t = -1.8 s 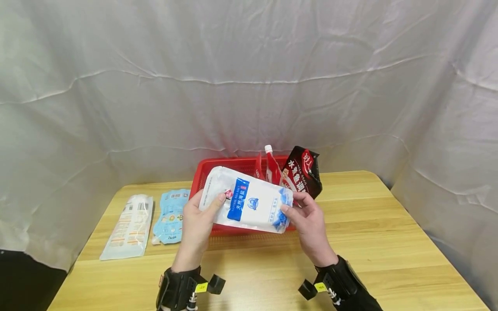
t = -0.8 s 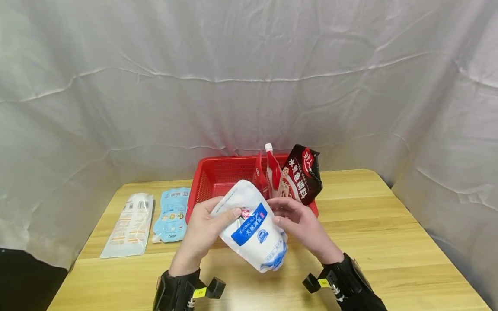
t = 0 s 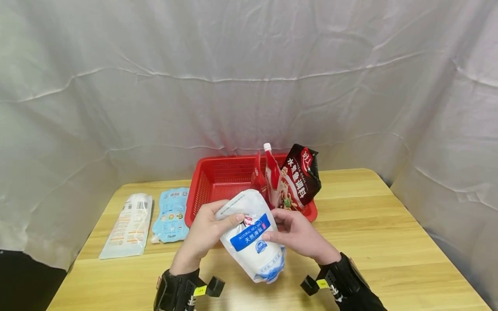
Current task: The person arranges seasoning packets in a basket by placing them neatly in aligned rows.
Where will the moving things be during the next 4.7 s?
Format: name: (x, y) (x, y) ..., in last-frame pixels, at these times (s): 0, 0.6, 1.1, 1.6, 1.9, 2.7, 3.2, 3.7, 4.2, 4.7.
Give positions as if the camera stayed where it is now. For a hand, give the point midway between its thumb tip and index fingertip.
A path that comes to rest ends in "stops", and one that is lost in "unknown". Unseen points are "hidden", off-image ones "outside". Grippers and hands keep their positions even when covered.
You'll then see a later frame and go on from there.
white and blue sea salt pouch: (252, 236) (251, 230) (261, 209) (268, 201) (267, 201) (264, 210) (265, 221) (266, 224) (270, 217) (251, 181)
left hand: (246, 212) (237, 203) (244, 203) (256, 216) (255, 215) (245, 214) (248, 219) (248, 221) (237, 209) (196, 196)
right hand: (262, 229) (264, 224) (275, 204) (278, 199) (277, 198) (293, 191) (286, 203) (284, 206) (278, 198) (257, 165)

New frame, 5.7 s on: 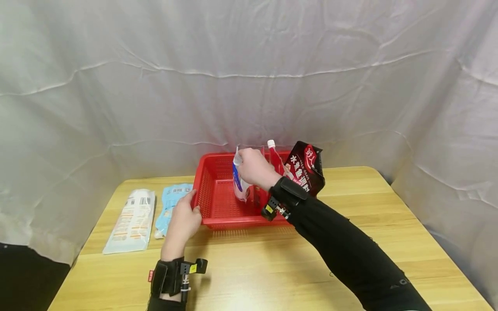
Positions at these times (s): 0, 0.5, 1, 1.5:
white and blue sea salt pouch: (242, 177) (245, 189) (246, 194) (247, 195)
right hand: (239, 163) (238, 175) (240, 171) (241, 172)

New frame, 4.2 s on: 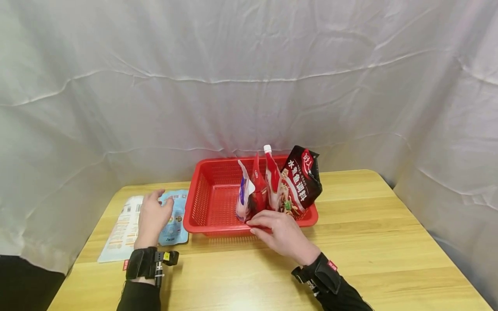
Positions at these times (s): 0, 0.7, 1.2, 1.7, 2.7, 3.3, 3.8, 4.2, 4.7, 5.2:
light blue Heinz salad dressing pouch: (175, 218) (175, 218) (175, 217) (172, 220) (153, 216) (146, 210) (162, 211) (180, 214) (203, 223) (229, 225)
left hand: (169, 195) (174, 214) (173, 210) (168, 206) (152, 201) (153, 191) (176, 187) (193, 189) (212, 194) (229, 201)
right hand: (250, 228) (250, 228) (250, 229) (250, 228) (250, 228) (250, 228) (250, 227) (250, 222) (250, 216) (256, 210)

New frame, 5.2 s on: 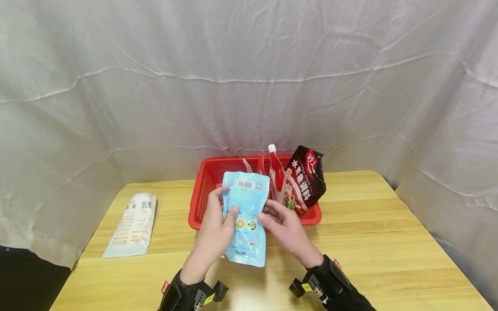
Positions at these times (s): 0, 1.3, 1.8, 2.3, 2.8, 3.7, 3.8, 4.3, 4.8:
light blue Heinz salad dressing pouch: (245, 218) (256, 225) (252, 231) (251, 228) (244, 221) (263, 225) (263, 227) (259, 226) (261, 220)
left hand: (235, 199) (240, 200) (247, 214) (244, 216) (235, 214) (256, 240) (258, 242) (252, 229) (234, 202)
right hand: (260, 208) (262, 213) (258, 226) (259, 225) (273, 204) (276, 198) (276, 199) (283, 198) (285, 194)

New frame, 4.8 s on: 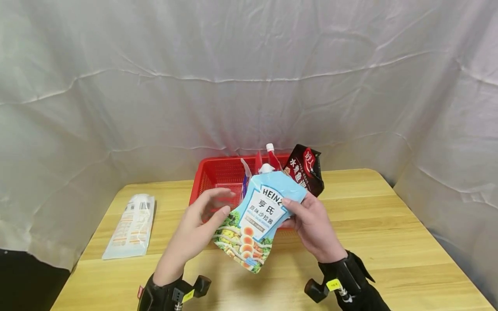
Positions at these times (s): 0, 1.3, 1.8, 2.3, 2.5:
light blue Heinz salad dressing pouch: (259, 219) (253, 225) (254, 233) (251, 205) (246, 190)
left hand: (232, 202) (244, 226) (245, 233) (230, 199) (219, 188)
right hand: (283, 193) (275, 204) (270, 215) (267, 187) (261, 171)

